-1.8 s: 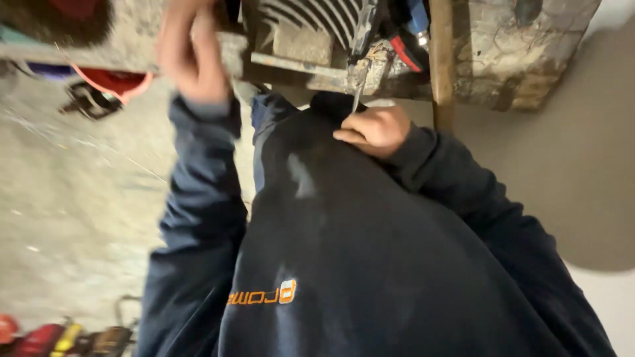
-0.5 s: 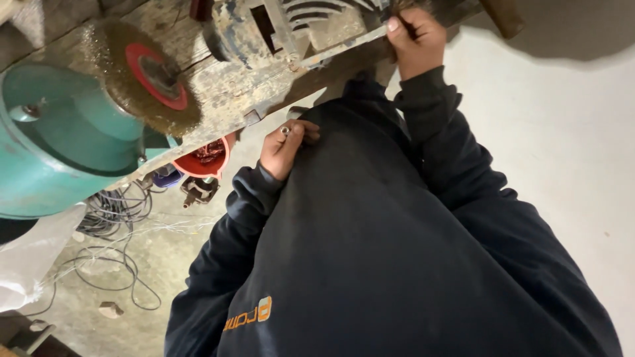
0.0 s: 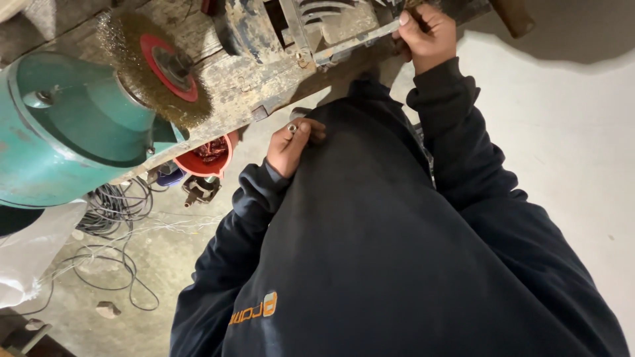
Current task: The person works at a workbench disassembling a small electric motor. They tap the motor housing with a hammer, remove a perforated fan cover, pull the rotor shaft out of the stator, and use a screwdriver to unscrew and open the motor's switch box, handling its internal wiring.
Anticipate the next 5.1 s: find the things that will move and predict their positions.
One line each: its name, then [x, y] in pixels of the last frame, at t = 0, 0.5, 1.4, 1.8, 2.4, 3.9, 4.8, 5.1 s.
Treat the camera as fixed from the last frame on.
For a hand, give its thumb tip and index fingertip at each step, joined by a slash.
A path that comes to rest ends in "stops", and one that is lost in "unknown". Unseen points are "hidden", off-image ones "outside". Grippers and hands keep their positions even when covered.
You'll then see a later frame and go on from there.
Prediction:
grey Kushiro electric pump motor: [313, 22] [304, 23] [307, 24] [305, 29] [306, 54] [306, 54] [301, 99] [303, 102]
small steel wrench: [293, 130] [290, 128] [293, 129] [291, 131] [285, 101] hidden hidden hidden
round perforated motor end cover: [372, 16] [372, 16] [372, 16] [372, 16] [372, 16] [372, 16] [370, 82] [378, 95]
left hand: [305, 125]/[320, 127] [305, 125]/[319, 126] [306, 126]/[320, 128] [305, 128]/[318, 130] [283, 106]/[279, 92] [213, 177]/[208, 163] [206, 126]/[211, 111] [177, 137]/[185, 119]
right hand: [402, 15]/[401, 28] [398, 17]/[392, 16] [394, 19]/[390, 29] [396, 19]/[391, 26] [430, 21]/[419, 25] outside [366, 73]/[358, 83] [371, 107]/[366, 101]

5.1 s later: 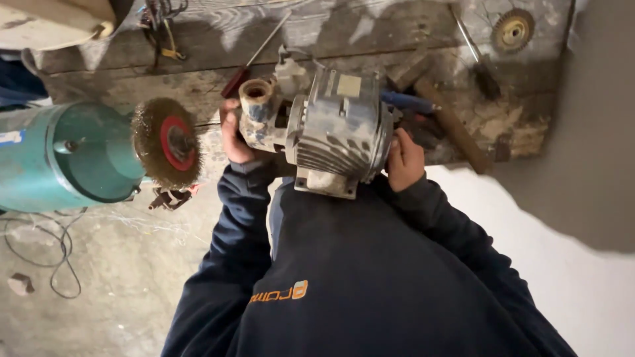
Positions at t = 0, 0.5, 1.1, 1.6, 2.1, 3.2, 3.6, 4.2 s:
grey Kushiro electric pump motor: [322, 127] [298, 137] [305, 148] [311, 143] [310, 138] [321, 145] [325, 144] [327, 142]
wooden-handled club hammer: [442, 111] [442, 111] [442, 111] [395, 93] [387, 84] [345, 96] [347, 95] [340, 112]
round perforated motor end cover: [383, 141] [345, 178] [339, 198] [317, 187] [311, 183] stops
left hand: [227, 115]/[239, 103] [216, 82]/[228, 82] [265, 86]/[276, 85] [272, 179]/[268, 162] [278, 182]/[268, 159] [280, 181]/[269, 154] stops
right hand: [392, 140]/[387, 136] [354, 182]/[355, 162] [355, 209]/[353, 205] [405, 127]/[422, 108] [390, 97]/[401, 80] [365, 123]/[366, 103] [367, 124]/[370, 106] [366, 129]/[365, 108]

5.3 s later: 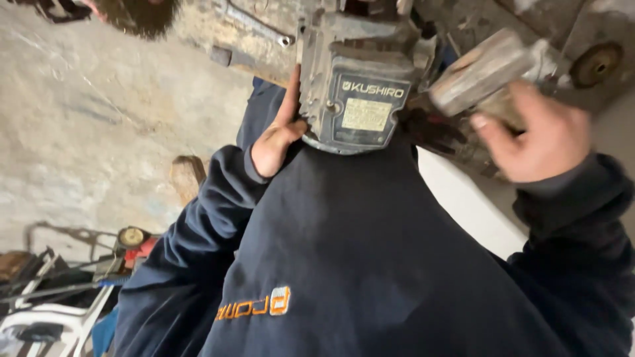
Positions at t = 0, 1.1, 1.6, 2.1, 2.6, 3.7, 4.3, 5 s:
grey Kushiro electric pump motor: [362, 77] [364, 55] [356, 76] [359, 73] [387, 39] [353, 71] [360, 74] [357, 75]
wooden-handled club hammer: [496, 94] [410, 135] [292, 72] [264, 75] [286, 114] [439, 110] [481, 82] [455, 105]
round perforated motor end cover: [342, 149] [340, 125] [346, 118] [348, 119] [343, 126] [347, 150] [353, 151] [353, 153]
left hand: [301, 131]/[299, 66] [314, 144]/[294, 97] [312, 126]/[288, 100] [309, 128]/[292, 102] [307, 125]/[296, 97] [321, 148]/[286, 61] [327, 149]/[300, 78] [328, 151]/[312, 101]
right hand: [459, 130]/[481, 109] [420, 185]/[435, 112] [322, 124]/[294, 50] [300, 119]/[265, 76] [323, 153]/[281, 103] [449, 127]/[459, 101] [471, 111]/[488, 100] [465, 116]/[482, 106]

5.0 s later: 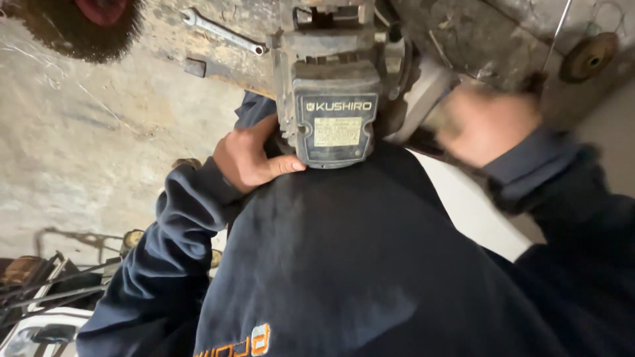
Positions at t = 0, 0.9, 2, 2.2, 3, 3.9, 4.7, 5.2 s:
grey Kushiro electric pump motor: [330, 87] [331, 86] [332, 59] [322, 47] [313, 78] [301, 46] stops
wooden-handled club hammer: [437, 111] [460, 125] [241, 149] [187, 124] [473, 139] [490, 55] [499, 2] [486, 31]
round perforated motor end cover: [332, 166] [321, 164] [326, 134] [327, 129] [314, 148] [322, 148] [320, 143] [309, 154]
left hand: [303, 168]/[287, 114] [302, 173]/[282, 114] [310, 150]/[278, 121] [311, 146]/[283, 128] [291, 150]/[272, 125] [292, 148]/[284, 124] [287, 155]/[287, 133] [281, 178]/[287, 155]
right hand: [447, 122]/[465, 112] [457, 148]/[472, 124] [293, 163]/[269, 129] [262, 146]/[227, 108] [485, 156]/[494, 100] [473, 90]/[495, 60] [490, 17]/outside [440, 70]/[445, 62]

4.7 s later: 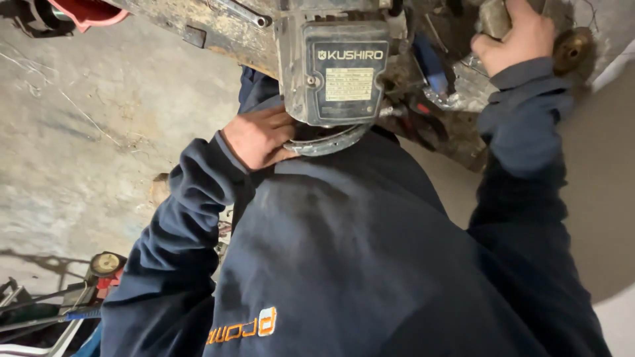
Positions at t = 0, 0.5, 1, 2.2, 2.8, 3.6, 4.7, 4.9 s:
wooden-handled club hammer: [496, 20] [495, 37] stops
round perforated motor end cover: [327, 142] [316, 152] [267, 167] [87, 232] [134, 138] outside hidden hidden
left hand: [294, 152]/[295, 130] [286, 176]/[294, 152] [231, 191]/[240, 181] [23, 248]/[74, 176] [112, 155]/[112, 123] outside [92, 65]/[100, 48] outside
right hand: [485, 34]/[499, 5] [450, 73]/[453, 66] [357, 148]/[358, 139] [114, 200]/[105, 193] [164, 138]/[159, 121] [274, 61]/[285, 50] [180, 144]/[188, 134] [200, 147]/[210, 140]

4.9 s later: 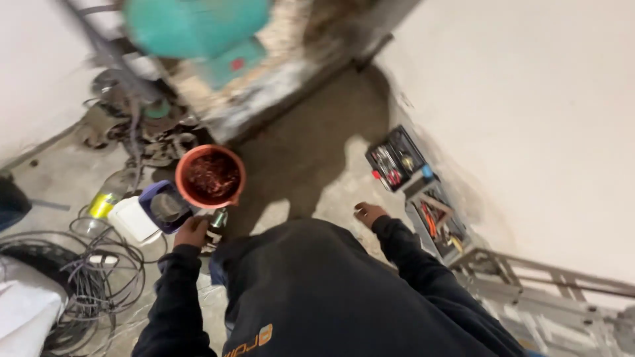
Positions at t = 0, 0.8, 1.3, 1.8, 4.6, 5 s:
grey Kushiro electric pump motor: outside outside [333, 83] [324, 97] hidden [314, 114]
wooden-handled club hammer: outside outside outside [357, 8] [406, 98] [372, 21]
left hand: [210, 223]/[208, 218] [366, 157]/[368, 148] [365, 72]/[356, 55] [369, 77]/[335, 56] unknown
right hand: [353, 219]/[353, 212] [413, 166]/[413, 160] [400, 55]/[396, 45] [378, 36]/[378, 17] [422, 113]/[413, 94] [379, 38]/[383, 17]

